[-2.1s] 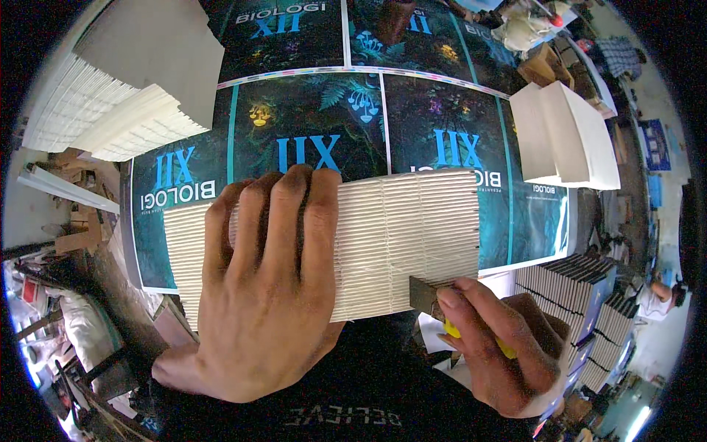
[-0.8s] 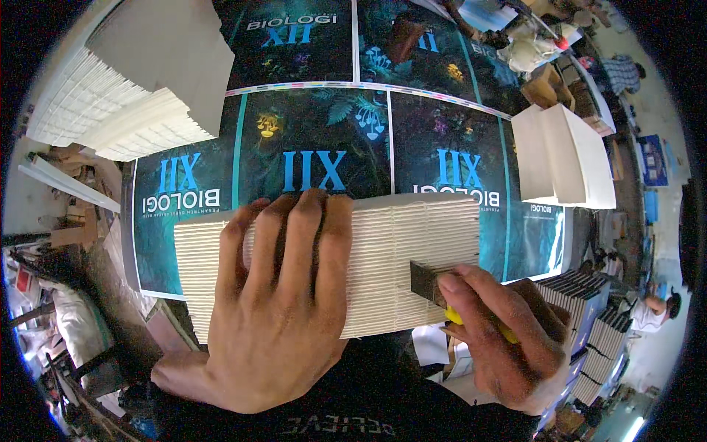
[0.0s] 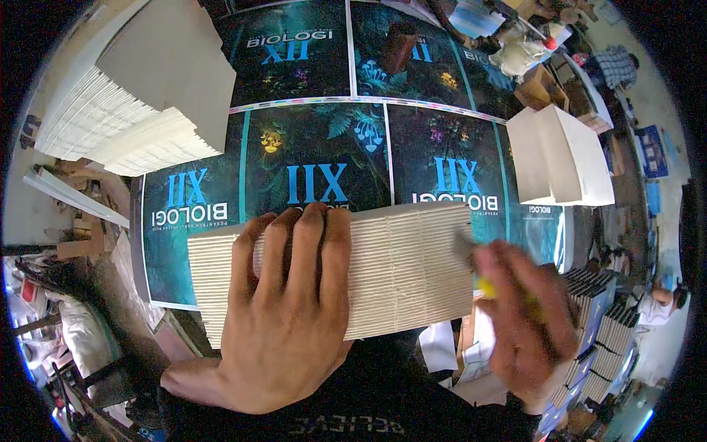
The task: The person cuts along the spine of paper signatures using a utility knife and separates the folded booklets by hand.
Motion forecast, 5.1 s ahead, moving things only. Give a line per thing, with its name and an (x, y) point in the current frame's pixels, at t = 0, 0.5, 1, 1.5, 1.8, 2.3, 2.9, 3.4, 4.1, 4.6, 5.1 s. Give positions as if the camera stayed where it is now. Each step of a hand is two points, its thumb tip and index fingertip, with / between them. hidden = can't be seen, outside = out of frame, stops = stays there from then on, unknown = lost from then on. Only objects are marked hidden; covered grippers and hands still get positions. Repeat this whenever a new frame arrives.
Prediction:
yellow utility knife: (499, 283) (450, 291) (455, 289) (459, 277) (455, 273) (505, 332) (422, 356) (418, 350) (415, 342) (406, 341) (407, 318)
stack of sewn paper signatures: (334, 278) (331, 276) (332, 277) (333, 277) (332, 274) (329, 275) (315, 272) (317, 272) (311, 274) (317, 272) (318, 277)
left hand: (334, 294)/(330, 215) (334, 280)/(327, 213) (336, 286)/(329, 216) (333, 281)/(329, 214) (332, 276)/(329, 211) (330, 290)/(324, 210) (279, 301)/(237, 212) (272, 295)/(239, 211) (277, 302)/(234, 217) (271, 299)/(235, 215) (273, 310)/(236, 221)
right hand: (477, 300)/(471, 260) (457, 313)/(438, 272) (471, 298)/(460, 257) (463, 301)/(446, 253) (453, 293)/(439, 254) (489, 320)/(483, 280) (412, 368)/(392, 340) (411, 360)/(395, 337) (416, 360)/(400, 322) (404, 345)/(392, 321) (401, 338)/(383, 300)

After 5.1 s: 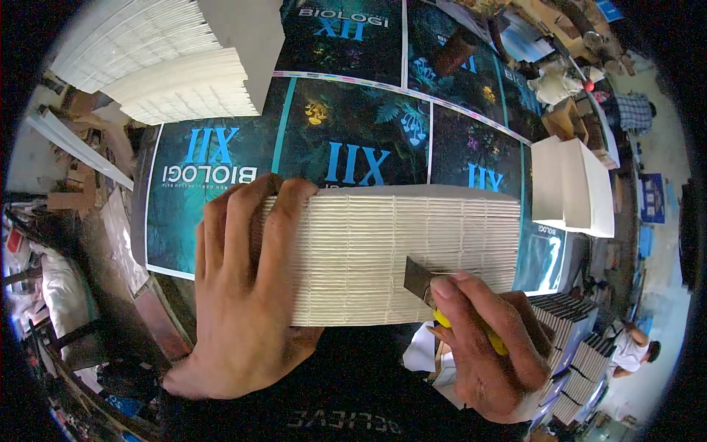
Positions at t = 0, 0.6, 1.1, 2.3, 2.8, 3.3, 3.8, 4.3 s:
yellow utility knife: (456, 309) (460, 306) (455, 306) (464, 272) (457, 273) (451, 275) (535, 261) (462, 266)
left hand: (307, 290)/(296, 185) (308, 289)/(299, 186) (298, 303)/(298, 187) (313, 301)/(300, 192) (306, 302)/(300, 190) (302, 302)/(298, 191) (302, 297)/(299, 184) (307, 302)/(298, 185)
right hand: (442, 329)/(442, 290) (453, 330)/(442, 285) (454, 324)/(447, 283) (461, 296)/(450, 254) (456, 295)/(445, 250) (454, 307)/(438, 251) (508, 277)/(521, 224) (449, 293)/(445, 243)

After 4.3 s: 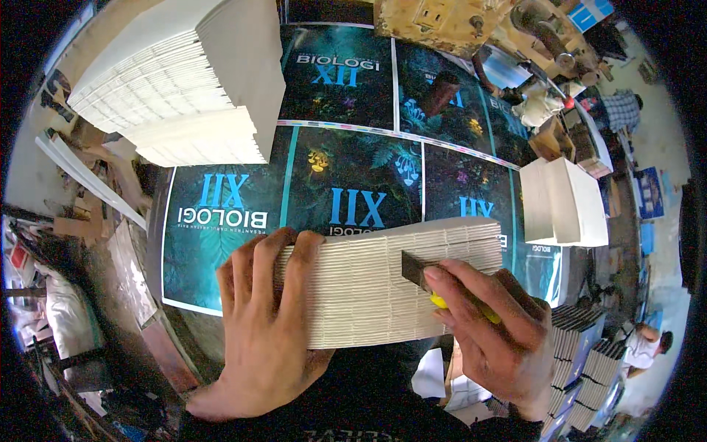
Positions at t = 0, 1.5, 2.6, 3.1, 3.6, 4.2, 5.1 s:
yellow utility knife: (452, 292) (450, 285) (414, 354) (406, 355) (396, 354) (408, 344) (409, 331)
stack of sewn paper signatures: (376, 287) (376, 286) (374, 274) stops
left hand: (320, 330)/(311, 231) (322, 325)/(310, 229) (355, 310)/(314, 228) (353, 305)/(314, 228) (344, 306)/(312, 230) stops
right hand: (443, 315)/(435, 274) (444, 307)/(435, 268) (423, 358)/(393, 338) (419, 353)/(393, 331) (408, 356)/(390, 333) (409, 357)/(387, 328) (419, 339)/(401, 311)

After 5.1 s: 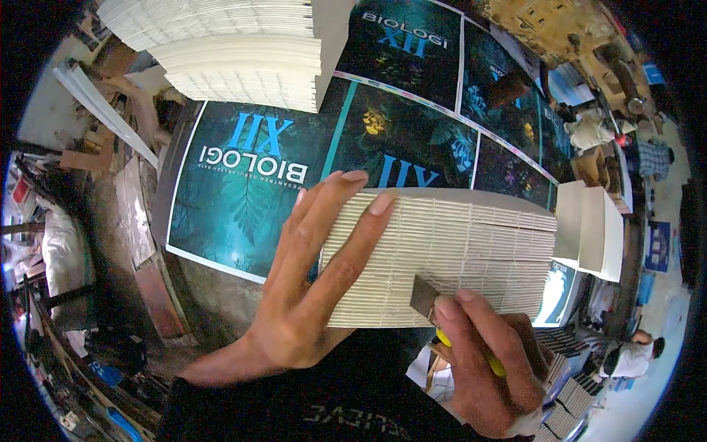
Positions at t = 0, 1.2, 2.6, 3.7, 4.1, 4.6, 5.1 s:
yellow utility knife: (460, 329) (452, 310) (449, 284) (460, 274) (465, 272) (455, 272) (565, 221)
stack of sewn paper signatures: (431, 261) (433, 256) (429, 248) (437, 255) (436, 255) (437, 252) (446, 247)
right hand: (465, 338)/(459, 307) (455, 325)/(448, 286) (455, 304)/(442, 258) (452, 303)/(442, 249) (457, 301)/(446, 248) (448, 297)/(438, 248) (557, 230)/(564, 186)

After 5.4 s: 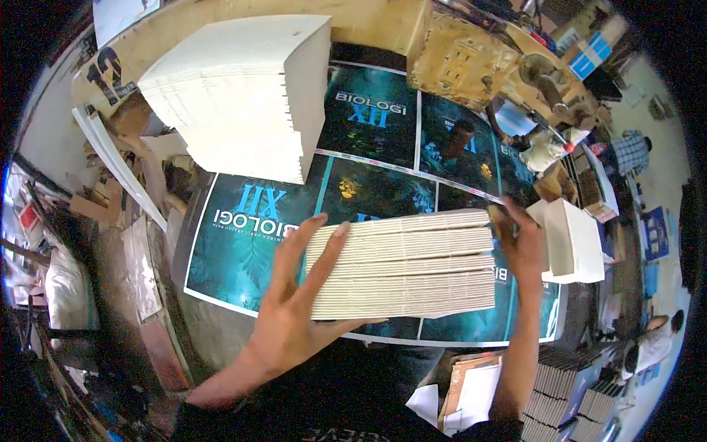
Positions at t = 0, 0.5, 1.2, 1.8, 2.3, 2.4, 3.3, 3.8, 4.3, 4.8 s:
yellow utility knife: (500, 227) (477, 248) stops
stack of sewn paper signatures: (402, 267) (396, 268) (394, 280) (390, 283) (390, 282) (389, 283) (386, 294) (383, 295) (382, 294) (380, 285)
left hand: (360, 313)/(342, 226) (383, 304)/(386, 214) (376, 291)/(397, 226) (395, 233)/(387, 209) (410, 243)/(397, 230) (412, 244)/(399, 234) (431, 270)/(425, 264) (419, 272)/(432, 273) (447, 264)/(406, 267) (446, 264)/(387, 253)
right hand: (501, 218)/(500, 197) (418, 331)/(421, 314) (414, 339)/(414, 316) (419, 326)/(419, 298) (419, 311)/(418, 288) (421, 312)/(418, 288) (442, 309)/(443, 294) (410, 323)/(465, 279) (417, 319)/(460, 279) (414, 322)/(448, 278)

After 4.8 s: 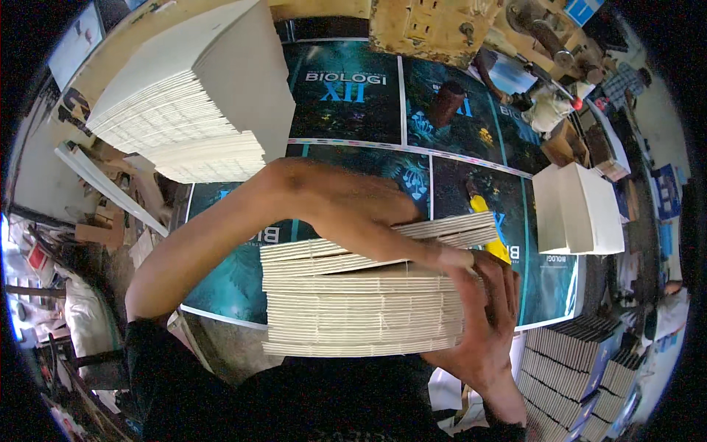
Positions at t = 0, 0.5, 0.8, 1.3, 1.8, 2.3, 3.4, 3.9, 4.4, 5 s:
yellow utility knife: (486, 219) (486, 219) (486, 219) (486, 219) (472, 286) (456, 271) (511, 247) stops
stack of sewn paper signatures: (370, 290) (370, 287) (369, 281) (389, 277) (382, 269) (384, 275) (382, 278) (377, 261) (381, 264) (369, 278)
left hand: (444, 265)/(378, 248) (418, 287)/(445, 240) (375, 322)/(401, 248) (364, 257)/(379, 237) (348, 254)/(373, 219) (345, 264)/(381, 223) (354, 190)/(338, 178) (400, 233)/(373, 219) (409, 259)/(424, 223) (379, 268)/(403, 222)
right hand: (415, 326)/(449, 277) (413, 316)/(454, 266) (411, 308)/(450, 256) (506, 237)/(521, 204) (487, 315)/(502, 272) (467, 300)/(470, 262) (430, 323)/(431, 259) (415, 308)/(426, 248) (399, 303)/(428, 257) (404, 311)/(415, 271)

